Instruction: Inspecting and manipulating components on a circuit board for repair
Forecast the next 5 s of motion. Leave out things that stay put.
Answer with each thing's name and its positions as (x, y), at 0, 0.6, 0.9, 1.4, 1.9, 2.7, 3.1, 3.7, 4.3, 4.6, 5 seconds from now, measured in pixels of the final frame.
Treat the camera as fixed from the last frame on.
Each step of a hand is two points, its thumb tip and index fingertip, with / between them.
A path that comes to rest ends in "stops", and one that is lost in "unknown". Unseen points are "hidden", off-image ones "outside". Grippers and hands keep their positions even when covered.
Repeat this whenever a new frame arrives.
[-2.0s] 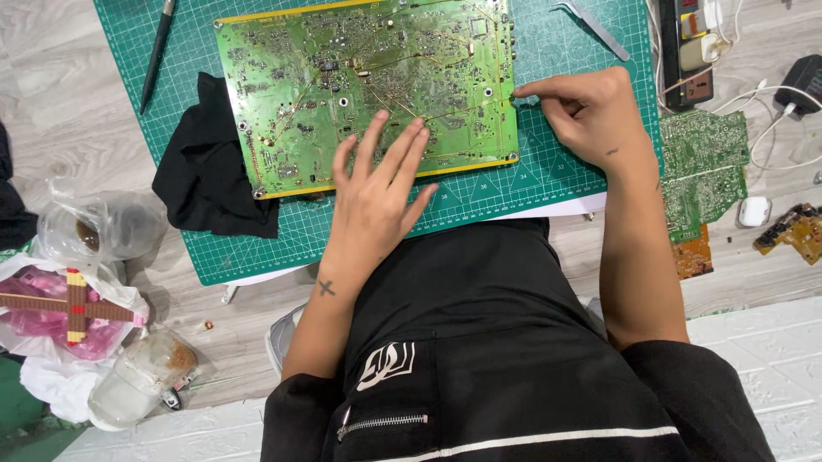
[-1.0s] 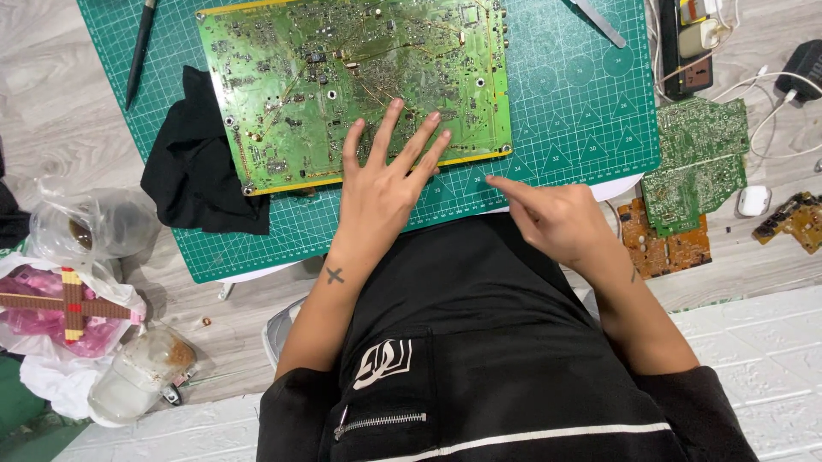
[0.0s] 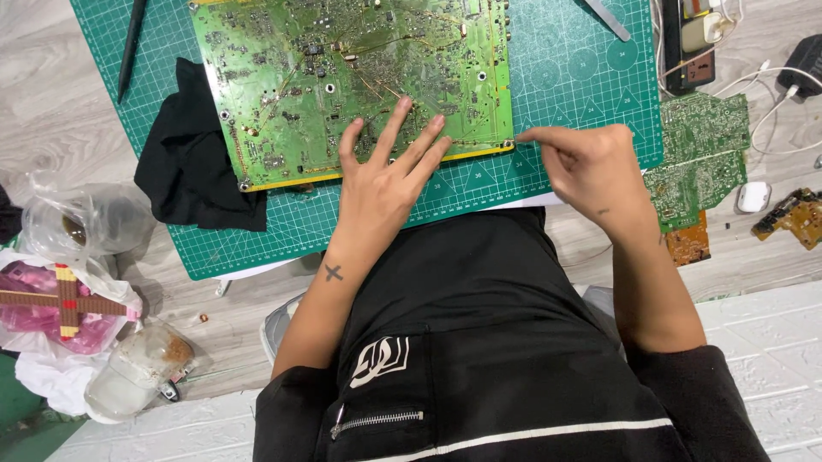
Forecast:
thin copper wire: (480, 142) (475, 140) hidden hidden hidden (412, 145) (409, 152) (414, 154) (447, 170) (464, 171) (476, 162)
left hand: (436, 156)/(448, 137) (424, 169)/(455, 133) (434, 168)/(452, 136) (425, 162)/(419, 137) (419, 156)/(380, 75) (413, 183)/(400, 163) (414, 180)/(418, 148) (423, 182)/(415, 152) (419, 170)/(437, 138) (419, 166)/(438, 136) (422, 163)/(439, 135)
right hand: (549, 136)/(523, 135) (533, 90)/(526, 76) (499, 58)/(499, 50) (410, 65)/(446, 59) (378, 115)/(434, 107) (409, 144)/(437, 165) (415, 153)/(440, 173) (412, 156)/(436, 174) (488, 198)/(464, 181) (522, 201)/(497, 174) (557, 197)/(521, 169)

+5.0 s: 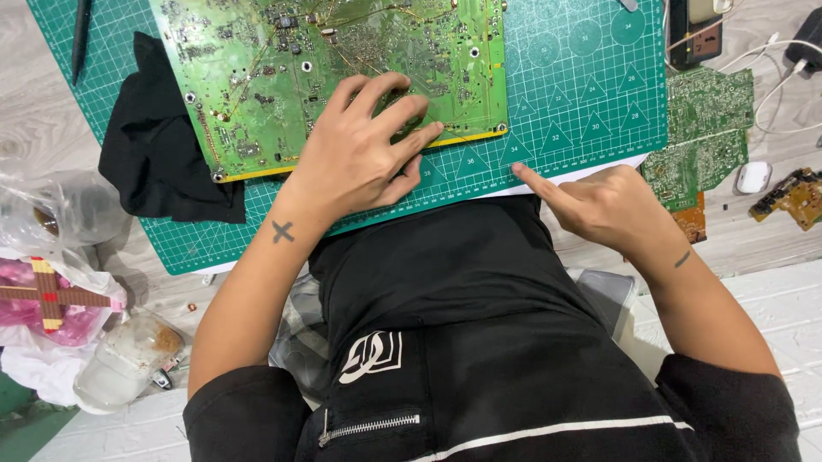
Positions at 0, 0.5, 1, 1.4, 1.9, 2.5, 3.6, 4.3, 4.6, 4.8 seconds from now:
thin copper wire: (473, 149) (486, 143) (489, 137) (506, 129) (513, 117) (518, 109) (515, 96) (484, 112) (488, 113) (489, 102)
left hand: (414, 152)/(432, 121) (436, 143)/(437, 119) (436, 138)/(431, 111) (439, 127)/(432, 122) (435, 112)/(436, 114) (430, 117)/(431, 116) (432, 116)/(432, 119) (440, 107)/(442, 116) (439, 112)/(443, 115) (441, 118)/(443, 115)
right hand: (558, 186)/(521, 156) (575, 168)/(539, 150) (583, 155)/(555, 144) (614, 141)/(583, 124) (622, 110)/(585, 109) (609, 98)/(598, 97) (614, 82)/(595, 78) (510, 112)/(512, 102) (511, 107)/(522, 108) (528, 101)/(529, 96)

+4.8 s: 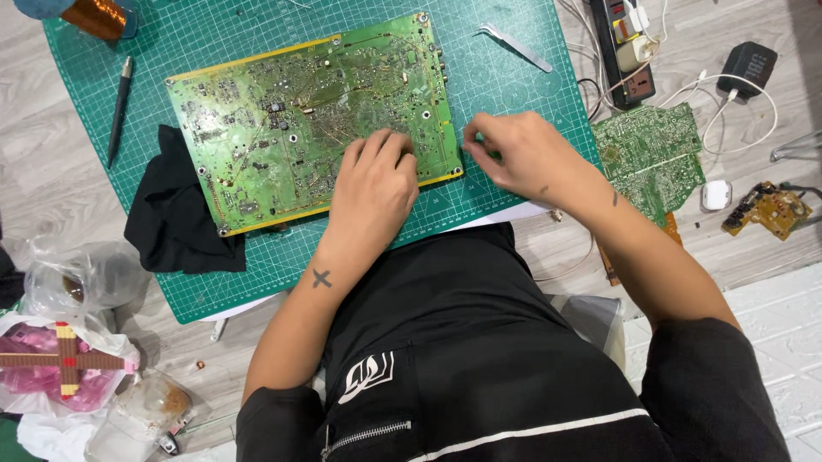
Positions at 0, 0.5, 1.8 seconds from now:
thin copper wire: (444, 150) (437, 135) (430, 125)
right hand: (475, 145)/(475, 141) (469, 119)/(471, 117) (461, 102)/(452, 102)

